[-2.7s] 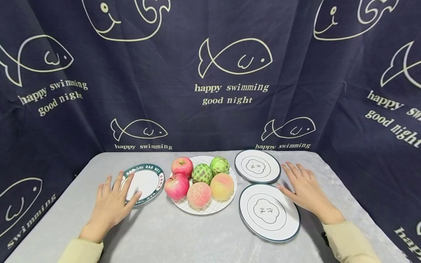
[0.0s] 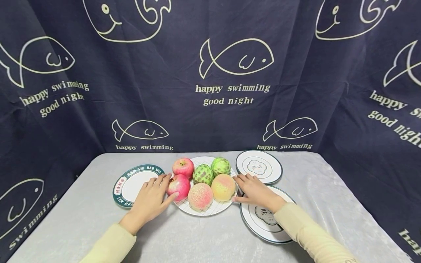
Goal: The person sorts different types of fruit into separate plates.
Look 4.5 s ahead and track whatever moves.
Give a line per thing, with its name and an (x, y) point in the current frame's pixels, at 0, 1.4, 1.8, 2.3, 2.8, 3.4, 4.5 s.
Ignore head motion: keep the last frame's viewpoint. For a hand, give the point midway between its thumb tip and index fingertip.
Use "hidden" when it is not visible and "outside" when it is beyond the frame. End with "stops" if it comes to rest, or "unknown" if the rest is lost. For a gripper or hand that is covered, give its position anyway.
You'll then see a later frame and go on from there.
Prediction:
red apple: (178, 188) (178, 188) (179, 187) (178, 187) (176, 186) (166, 183) (142, 180)
left hand: (178, 185) (185, 186) (185, 186) (185, 186) (182, 186) (172, 182) (147, 179)

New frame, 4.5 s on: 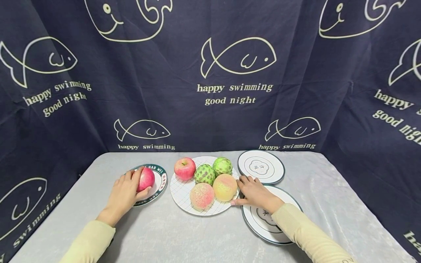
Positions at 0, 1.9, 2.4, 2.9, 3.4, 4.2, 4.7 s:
red apple: (143, 180) (129, 181) stops
left hand: (149, 179) (136, 181) (136, 181) (136, 181) (139, 176) (157, 171) (169, 174)

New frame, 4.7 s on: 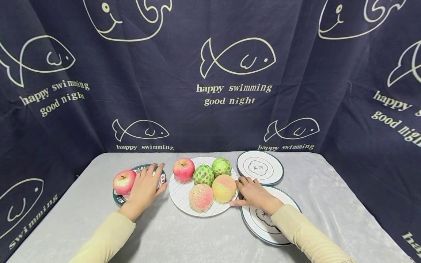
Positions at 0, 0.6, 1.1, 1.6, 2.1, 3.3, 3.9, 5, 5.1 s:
red apple: (184, 169) (184, 169) (184, 169) (185, 169) (185, 169) (184, 169) (181, 169) (164, 169) (162, 170)
left hand: (168, 174) (179, 174) (187, 170) (192, 169) (192, 169) (192, 169) (189, 169) (171, 171) (169, 171)

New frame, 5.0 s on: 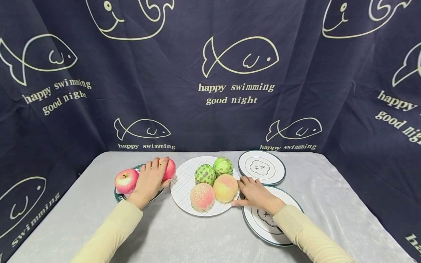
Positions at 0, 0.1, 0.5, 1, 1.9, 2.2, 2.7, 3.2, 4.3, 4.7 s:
red apple: (165, 169) (164, 170) (158, 172) (156, 174) (154, 176) stops
left hand: (172, 170) (170, 170) (166, 172) (163, 175) (160, 177) (160, 177) (161, 177) (166, 174) (180, 184) (183, 189)
right hand: (238, 193) (238, 193) (238, 193) (238, 193) (239, 193) (239, 193) (239, 193) (240, 191) (241, 175) (238, 170)

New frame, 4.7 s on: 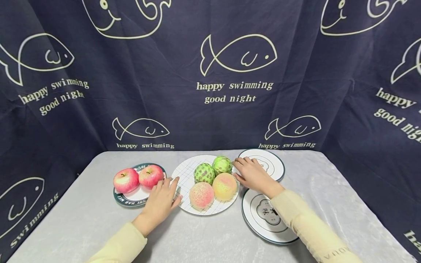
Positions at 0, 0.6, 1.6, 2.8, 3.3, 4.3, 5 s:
right hand: (237, 169) (230, 165) (221, 163) (219, 164) (219, 165) (221, 166) (226, 160)

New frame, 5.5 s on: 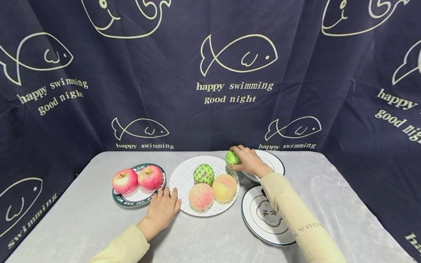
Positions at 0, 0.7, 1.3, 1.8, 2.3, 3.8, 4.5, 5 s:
green custard apple: (234, 159) (247, 158) (260, 159) (267, 160) (271, 162) stops
right hand: (234, 159) (248, 157) (261, 159) (268, 159) (272, 160) (273, 161) (272, 160) (268, 157)

